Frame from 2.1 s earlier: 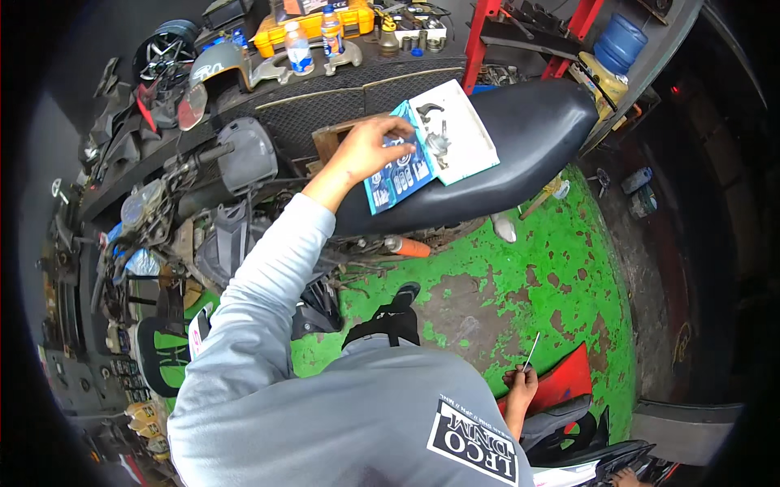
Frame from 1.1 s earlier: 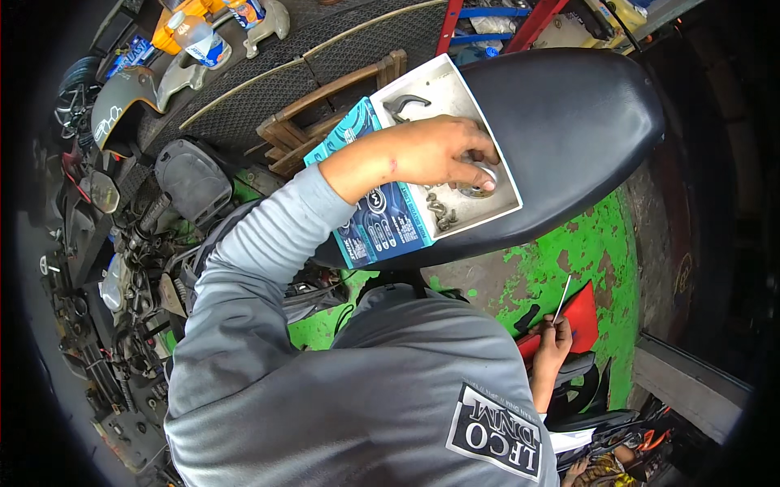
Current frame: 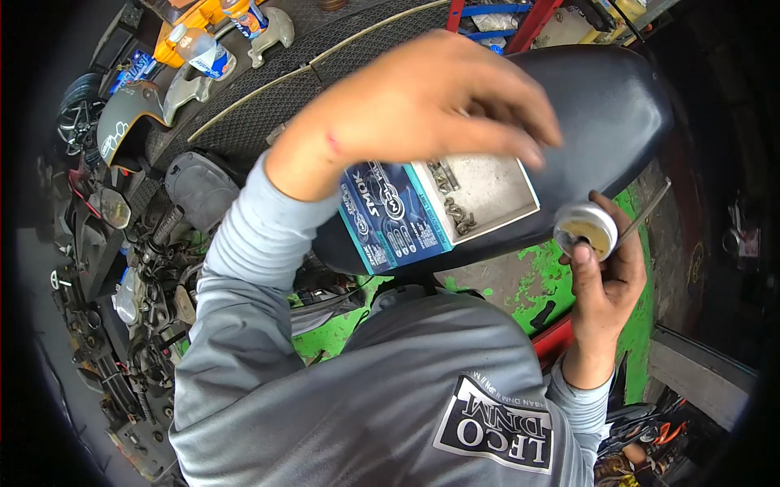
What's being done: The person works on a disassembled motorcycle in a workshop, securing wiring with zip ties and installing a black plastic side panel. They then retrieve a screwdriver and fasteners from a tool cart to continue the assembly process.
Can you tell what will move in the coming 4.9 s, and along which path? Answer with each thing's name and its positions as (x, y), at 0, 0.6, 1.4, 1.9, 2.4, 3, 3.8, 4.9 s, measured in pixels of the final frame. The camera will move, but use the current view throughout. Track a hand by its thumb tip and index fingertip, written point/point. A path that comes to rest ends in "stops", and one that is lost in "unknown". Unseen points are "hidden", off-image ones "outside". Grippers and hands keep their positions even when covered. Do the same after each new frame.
round silver metal cap: (585, 231) (596, 320) (552, 352) (553, 352) (557, 344) (551, 346) (553, 346) (569, 336)
black curved plastic hook: (420, 106) (420, 106) (420, 106) (420, 106) (420, 106) (377, 93) (411, 119) (321, 139)
orange T-handle wrench: (634, 224) (578, 324) (536, 356) (536, 356) (542, 349) (535, 351) (540, 352) (553, 341)
left hand: (527, 161)/(539, 140) (405, 131)/(412, 125) (412, 130)/(413, 124) (413, 132)/(411, 126) (386, 100)/(402, 91) (392, 72)/(394, 74) (413, 134)/(411, 120) (340, 107)/(366, 102)
right hand: (571, 243)/(595, 200) (604, 326)/(599, 301) (563, 347)/(547, 351) (564, 348)/(548, 351) (569, 339)/(552, 343) (561, 341)/(543, 347) (564, 341)/(548, 348) (579, 331)/(564, 332)

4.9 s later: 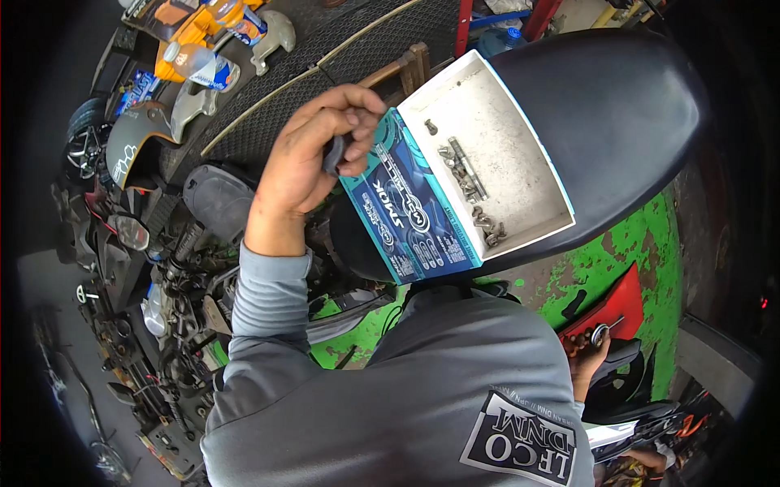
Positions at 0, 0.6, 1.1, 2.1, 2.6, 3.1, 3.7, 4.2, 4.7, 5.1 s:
round silver metal cap: (600, 335) (583, 350) (560, 342) (447, 434) (478, 429) (480, 438) stops
black curved plastic hook: (333, 155) (360, 123) (595, 361) hidden hidden hidden hidden hidden hidden hidden
orange T-handle wrench: (584, 341) (567, 354) (571, 340) (500, 411) (479, 427) (467, 432) stops
left hand: (349, 118)/(379, 109) (336, 89)/(358, 80) (520, 337)/(523, 336) (487, 426)/(487, 424) (478, 424)/(480, 425) (480, 426)/(482, 430) (452, 440)/(468, 456) stops
right hand: (610, 330)/(594, 331) (597, 345)/(576, 351) (562, 342)/(560, 340) (453, 433)/(443, 431) (479, 429)/(472, 428) (471, 434)/(470, 440) (437, 431)/(439, 436) stops

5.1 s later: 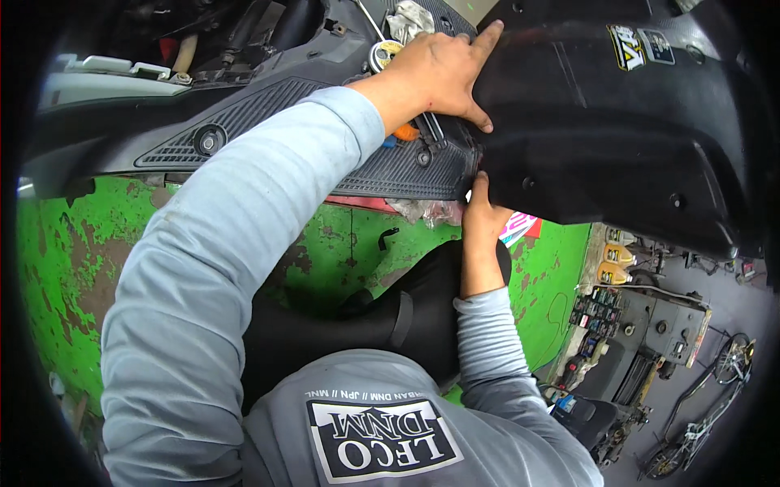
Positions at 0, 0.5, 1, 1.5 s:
left hand: (482, 120)/(492, 24) (489, 121)/(493, 26) (478, 122)/(486, 30) (469, 126)/(475, 34)
right hand: (480, 172)/(492, 159) (487, 184)/(500, 166) (469, 182)/(483, 167) (451, 184)/(470, 170)

